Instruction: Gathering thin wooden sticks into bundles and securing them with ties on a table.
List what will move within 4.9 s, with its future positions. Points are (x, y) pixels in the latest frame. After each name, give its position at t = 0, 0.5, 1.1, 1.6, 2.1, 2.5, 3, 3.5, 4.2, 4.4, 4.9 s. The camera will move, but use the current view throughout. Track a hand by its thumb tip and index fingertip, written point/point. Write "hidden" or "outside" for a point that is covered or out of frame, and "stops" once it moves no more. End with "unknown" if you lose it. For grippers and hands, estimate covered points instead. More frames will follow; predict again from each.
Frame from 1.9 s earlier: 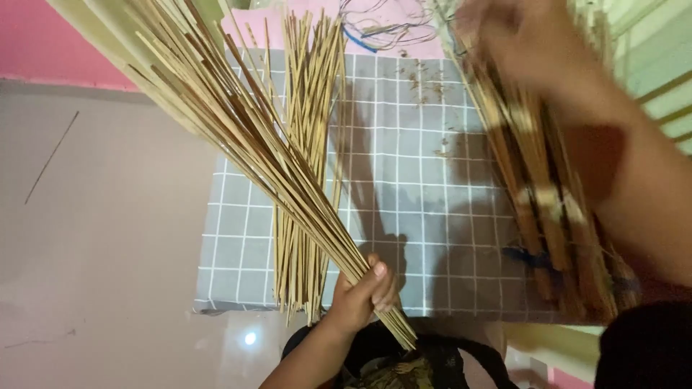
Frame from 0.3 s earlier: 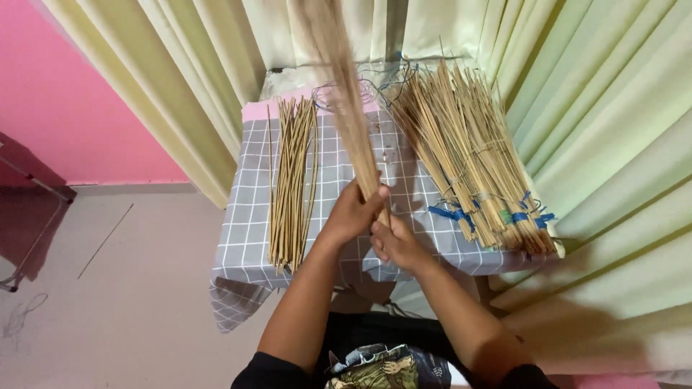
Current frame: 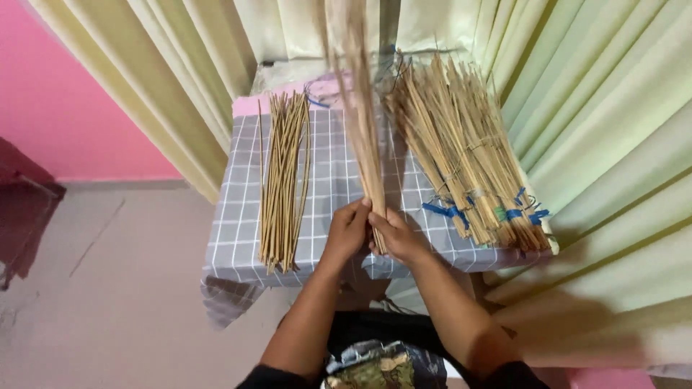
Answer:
bunch of thin wooden sticks: (360, 128) (384, 138) (384, 148) (382, 156) (400, 153) (393, 155) (397, 153) stops
left hand: (366, 196)/(374, 206) (339, 194)/(351, 201) (325, 216)/(320, 214) (369, 232)/(373, 223) (298, 222)/(298, 220) (308, 219)/(306, 224) (333, 222)/(336, 219) (350, 223)/(349, 222) (311, 217)/(310, 221) (311, 227)/(306, 231) (345, 226)/(349, 232)
right hand: (368, 213)/(363, 217) (369, 209)/(367, 214) (369, 208)/(368, 213) (369, 209)/(369, 211) (374, 205)/(374, 200) (370, 208)/(370, 201) stops

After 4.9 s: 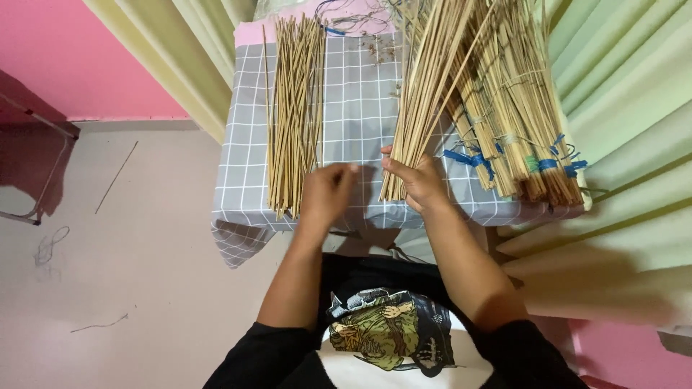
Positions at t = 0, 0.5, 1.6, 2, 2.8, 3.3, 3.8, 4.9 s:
left hand: (358, 173)/(362, 179) (307, 166)/(305, 173) (309, 166)/(306, 167) (378, 185)/(380, 183) (385, 182)/(382, 179) (381, 186)/(384, 192) (315, 167)/(315, 170) (344, 171)/(345, 174)

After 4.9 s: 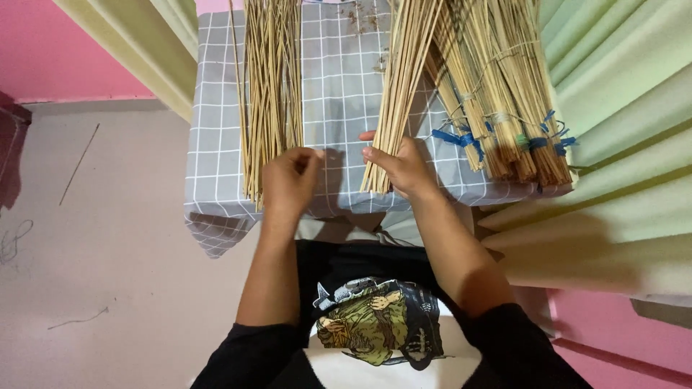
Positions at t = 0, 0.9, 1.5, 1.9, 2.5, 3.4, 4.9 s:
bunch of thin wooden sticks: (402, 84) (408, 80) (406, 74) (409, 75) (403, 67) (397, 75) (397, 80)
left hand: (326, 158)/(326, 161) (329, 162)/(332, 162) (367, 174)/(366, 174) (310, 154)/(312, 161) (363, 178)/(364, 180) (362, 171)/(364, 173) (377, 177)/(376, 178)

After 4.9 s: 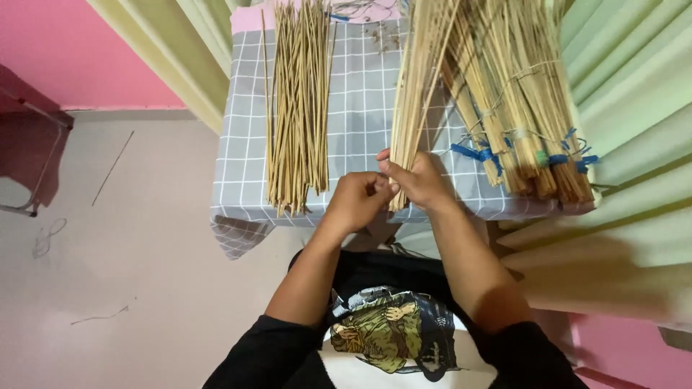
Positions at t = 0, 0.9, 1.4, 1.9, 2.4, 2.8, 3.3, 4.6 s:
bunch of thin wooden sticks: (415, 97) (427, 94) (426, 99) (422, 99) (432, 89) (421, 98) (422, 91) (417, 88)
left hand: (393, 190)/(392, 190) (374, 174)/(371, 176) (337, 167)/(338, 174) (391, 189)/(386, 183) (323, 166)/(320, 168) (396, 190)/(390, 186) (366, 177)/(367, 180) (320, 170)/(315, 179)

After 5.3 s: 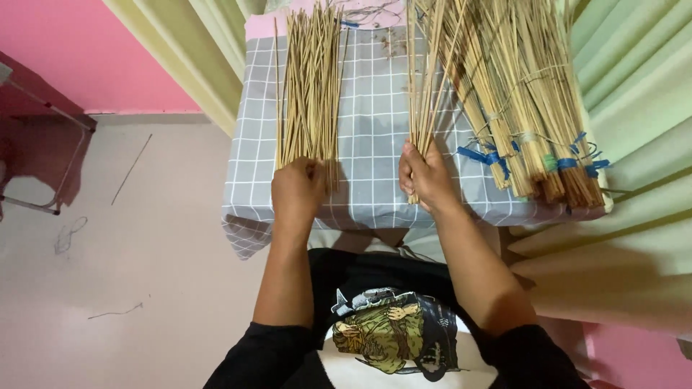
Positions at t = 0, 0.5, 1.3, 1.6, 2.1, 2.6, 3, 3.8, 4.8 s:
left hand: (326, 166)/(324, 170) (414, 189)/(405, 184) (319, 170)/(317, 175) (361, 174)/(358, 176) (393, 192)/(396, 189) (313, 169)/(310, 169) (403, 195)/(401, 192) (299, 169)/(300, 170) (299, 155)/(302, 157)
right hand: (409, 142)/(404, 137) (410, 145)/(404, 146) (405, 144)/(396, 151) (397, 147)/(394, 158) (396, 146)/(398, 158) (400, 143)/(395, 148) (397, 145)/(397, 158) (405, 145)/(395, 152) (410, 141)/(396, 153)

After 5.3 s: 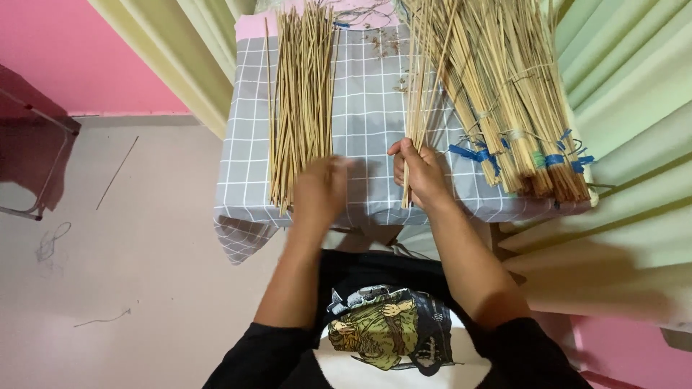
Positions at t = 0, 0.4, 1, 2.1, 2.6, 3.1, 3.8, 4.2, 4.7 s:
bunch of thin wooden sticks: (417, 95) (414, 94) (423, 100) (413, 100) (419, 99) (435, 98) (419, 98) (426, 104) (423, 103)
left hand: (338, 165)/(335, 163) (399, 190)/(404, 189) (280, 166)/(282, 167) (412, 195)/(408, 191) (393, 190)/(398, 197) (337, 168)/(349, 172) (379, 179)/(373, 180) (372, 185)/(380, 184) (324, 172)/(321, 172)
right hand: (405, 138)/(389, 152) (404, 140)/(384, 147) (406, 142)/(389, 146) (406, 140)/(384, 148) (404, 143)/(393, 161) (422, 134)/(410, 160) (412, 136)/(400, 161) (414, 138)/(398, 156) (413, 136)/(395, 154)

